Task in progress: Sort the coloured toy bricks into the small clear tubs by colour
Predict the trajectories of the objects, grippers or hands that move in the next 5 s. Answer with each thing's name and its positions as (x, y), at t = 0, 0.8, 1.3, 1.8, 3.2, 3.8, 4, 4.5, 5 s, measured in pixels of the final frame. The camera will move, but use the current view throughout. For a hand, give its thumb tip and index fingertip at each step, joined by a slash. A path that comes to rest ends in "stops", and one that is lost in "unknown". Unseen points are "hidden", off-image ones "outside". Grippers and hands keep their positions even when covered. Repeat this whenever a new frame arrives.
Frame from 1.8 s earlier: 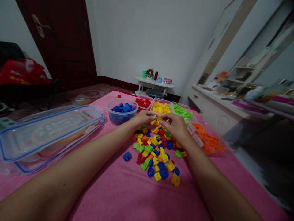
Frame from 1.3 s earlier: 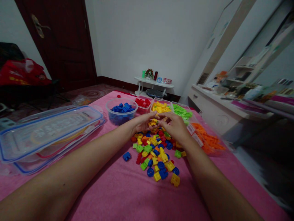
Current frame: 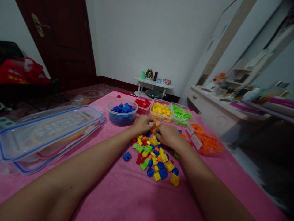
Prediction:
right hand: (158, 135)/(156, 134) (169, 109)/(169, 109) (156, 116)/(159, 117) (161, 118)/(160, 114) (155, 106)/(153, 105) (169, 103)/(170, 103) (176, 104)/(179, 105) (170, 110)/(166, 106) (175, 104)/(176, 102)

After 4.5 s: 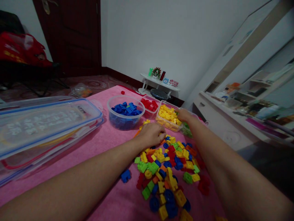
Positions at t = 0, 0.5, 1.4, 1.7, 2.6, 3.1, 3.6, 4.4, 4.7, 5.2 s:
bunch of yellow bricks: hidden hidden hidden hidden hidden (175, 140) (171, 120) hidden hidden hidden
small green bricks: hidden hidden hidden hidden hidden hidden hidden hidden (182, 139) (175, 133)
left hand: (163, 134)/(164, 136) (164, 135)/(163, 137) (170, 147)/(173, 136) (175, 143)/(174, 141) (159, 147)/(160, 141) (171, 134)/(174, 138) (175, 116)/(175, 119) (150, 135)/(153, 133) (154, 134)/(154, 133) (177, 137)/(173, 137)
right hand: (178, 116)/(174, 111) (187, 111)/(187, 109) (183, 149)/(178, 140) (186, 149)/(182, 140) (188, 163)/(183, 152) (184, 144)/(177, 135) (195, 126)/(191, 124) (173, 147)/(171, 143) (179, 143)/(179, 139) (179, 137)/(177, 136)

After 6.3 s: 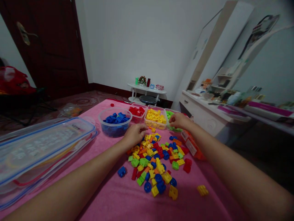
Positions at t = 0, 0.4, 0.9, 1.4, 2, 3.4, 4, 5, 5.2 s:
bunch of blue bricks: hidden hidden (157, 132) (153, 131) (142, 131) (139, 120) hidden hidden hidden
left hand: (145, 132)/(148, 130) (143, 140)/(147, 135) (150, 131)/(152, 130) (150, 125)/(151, 129) (148, 123)/(148, 128) (141, 112)/(143, 113) (144, 127)/(146, 126) (145, 139)/(153, 137) (143, 137)/(148, 137)
right hand: (171, 126)/(170, 123) (170, 138)/(165, 135) (156, 136)/(154, 130) (153, 133)/(150, 130) (163, 139)/(163, 137) (160, 125)/(160, 122) (180, 145)/(172, 141) (156, 141)/(149, 136) (154, 142)/(153, 137)

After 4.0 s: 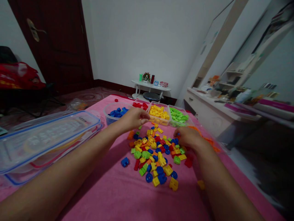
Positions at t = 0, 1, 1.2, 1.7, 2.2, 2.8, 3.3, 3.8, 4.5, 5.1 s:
pile of mixed toy bricks: (155, 155) (155, 155) (155, 155) (155, 155) (155, 155) (155, 155) (155, 155) (155, 155) (158, 142) (154, 143)
bunch of red bricks: hidden hidden hidden hidden (147, 127) (143, 128) (151, 130) (143, 105) hidden hidden
left hand: (147, 121)/(149, 120) (148, 134)/(156, 132) (146, 132)/(151, 132) (149, 128)/(152, 127) (151, 121)/(153, 123) (150, 119)/(152, 122) (154, 114)/(160, 124) (149, 101)/(149, 102) (196, 192)/(199, 173) (180, 147)/(176, 142)
right hand: (182, 141)/(175, 137) (158, 136)/(152, 131) (157, 137)/(156, 132) (162, 144)/(155, 138) (159, 143)/(155, 139) (156, 144)/(148, 145) (156, 128)/(151, 122) (175, 115)/(174, 112) (200, 103)/(199, 98) (213, 99)/(209, 96)

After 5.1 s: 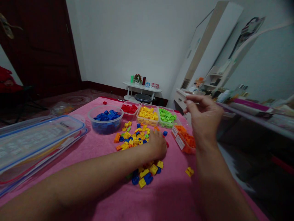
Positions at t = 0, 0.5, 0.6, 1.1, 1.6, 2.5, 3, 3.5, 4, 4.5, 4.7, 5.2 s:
pile of mixed toy bricks: (140, 144) (139, 144) (139, 139) (140, 143) (145, 137) (132, 148) stops
long yellow brick: hidden hidden hidden hidden hidden hidden (146, 146) (142, 127) (150, 124) hidden hidden hidden
left hand: (167, 146)/(164, 141) (155, 197)/(166, 184) (153, 175)/(163, 168) (197, 200)/(203, 191) (149, 160)/(153, 145) (142, 135)/(145, 132) (135, 135)/(141, 133) (133, 133)/(135, 133) (135, 133)/(136, 132) (135, 133)/(136, 132) (136, 134)/(137, 132) (136, 136)/(137, 134)
right hand: (189, 100)/(186, 97) (186, 100)/(184, 96) (188, 100)/(184, 97) (197, 98)/(194, 93) (158, 117)/(154, 116) (157, 144)/(153, 139) (153, 144)/(150, 143) (145, 129)/(146, 127) (151, 128)/(150, 125) (153, 115)/(154, 111) (154, 139)/(152, 134) (145, 132)/(139, 128)

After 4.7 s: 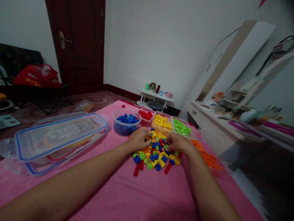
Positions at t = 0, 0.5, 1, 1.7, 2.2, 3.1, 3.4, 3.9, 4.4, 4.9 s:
bunch of green bricks: hidden (158, 139) (159, 136) (178, 124) hidden hidden hidden hidden hidden hidden
left hand: (151, 141)/(152, 139) (151, 143)/(152, 141) (156, 138)/(156, 136) (154, 142)/(157, 141) (155, 143)/(155, 146) (153, 155)/(153, 151) (152, 133)/(154, 132) (140, 149)/(143, 149) (139, 150)/(139, 150) (132, 153)/(137, 156)
right hand: (168, 150)/(166, 144) (161, 141)/(155, 135) (155, 141)/(151, 135) (177, 125)/(178, 121) (160, 150)/(158, 148) (165, 145)/(164, 148) (166, 143)/(160, 141) (160, 142)/(158, 139) (163, 141)/(164, 142) (163, 143)/(161, 144)

